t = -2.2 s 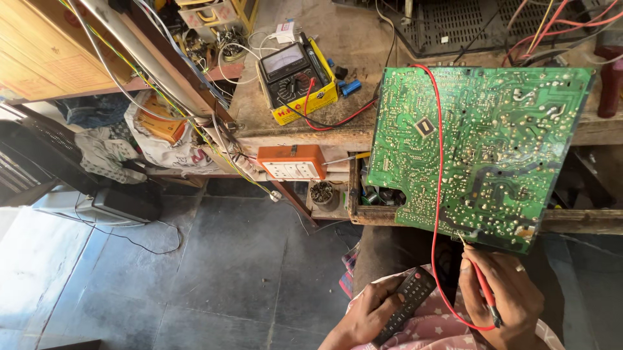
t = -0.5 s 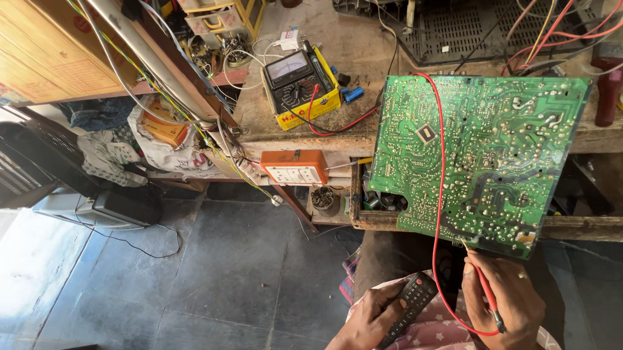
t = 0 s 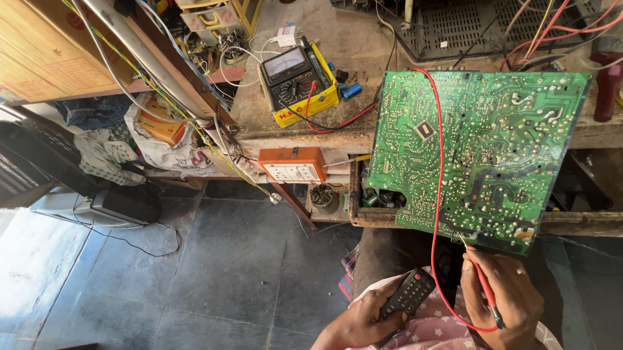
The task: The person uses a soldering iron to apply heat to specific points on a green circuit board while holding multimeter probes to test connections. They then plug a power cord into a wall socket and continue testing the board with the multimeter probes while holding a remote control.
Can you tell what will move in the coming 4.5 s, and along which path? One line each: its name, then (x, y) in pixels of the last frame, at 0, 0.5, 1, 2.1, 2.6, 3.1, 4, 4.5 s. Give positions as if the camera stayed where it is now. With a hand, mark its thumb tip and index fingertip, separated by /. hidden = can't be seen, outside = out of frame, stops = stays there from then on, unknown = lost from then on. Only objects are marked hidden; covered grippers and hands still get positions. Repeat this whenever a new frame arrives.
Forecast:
red multimeter probe: (485, 286) (484, 287) (477, 288) (481, 290) (478, 293) (471, 294) (433, 279) (441, 262)
black remote control: (406, 298) (404, 297) (401, 295) (400, 289) (401, 288) (400, 283) (396, 283) (393, 281)
left hand: (401, 318)/(411, 274) (403, 320)/(402, 283) (412, 319)/(399, 298) (414, 315)/(398, 300) (414, 312)/(401, 299) (412, 309)/(396, 296) (409, 310)/(394, 295) (405, 308)/(391, 295)
right hand: (469, 258)/(472, 242) (467, 259)/(469, 244) (462, 262)/(465, 251) (464, 264)/(468, 253) (462, 268)/(466, 254) (460, 279)/(463, 253) (427, 290)/(421, 256) (430, 274)/(427, 250)

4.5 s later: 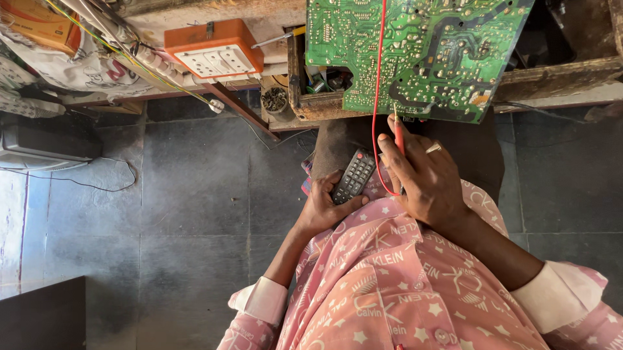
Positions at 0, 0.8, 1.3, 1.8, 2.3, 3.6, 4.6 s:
red multimeter probe: (399, 146) (399, 147) (377, 142) (393, 155) (374, 158) (372, 141) (374, 139)
right hand: (388, 162)/(383, 134) (381, 168)/(383, 141) (367, 168)/(365, 134) (375, 173)/(376, 135) (363, 152)/(355, 124) (358, 124)/(355, 104) (358, 121)/(356, 103)

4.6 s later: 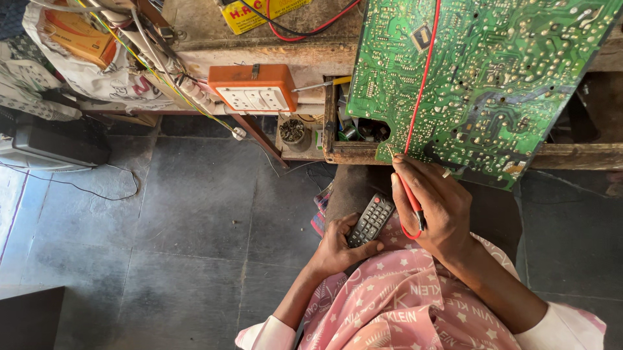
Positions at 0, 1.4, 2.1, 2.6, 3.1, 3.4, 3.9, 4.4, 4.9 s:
red multimeter probe: (411, 195) (411, 200) (410, 198) (411, 199) (412, 198) (412, 195) (420, 182) (417, 159) (417, 154)
black remote control: (370, 223) (377, 241) (393, 247) (392, 245) (390, 245) (390, 243) (386, 234) (386, 229) (388, 228)
left hand: (382, 247)/(367, 237) (377, 246)/(375, 240) (392, 244)/(385, 246) (385, 237)/(378, 246) (387, 236)/(378, 245) (386, 234)/(377, 245) (383, 226)/(383, 234) stops
right hand: (395, 176)/(398, 160) (399, 184)/(398, 161) (399, 184)/(397, 162) (400, 183)/(399, 161) (399, 180)/(398, 158) (399, 179)/(397, 157) (404, 165)/(405, 144) (402, 145)/(405, 124) (402, 141)/(404, 120)

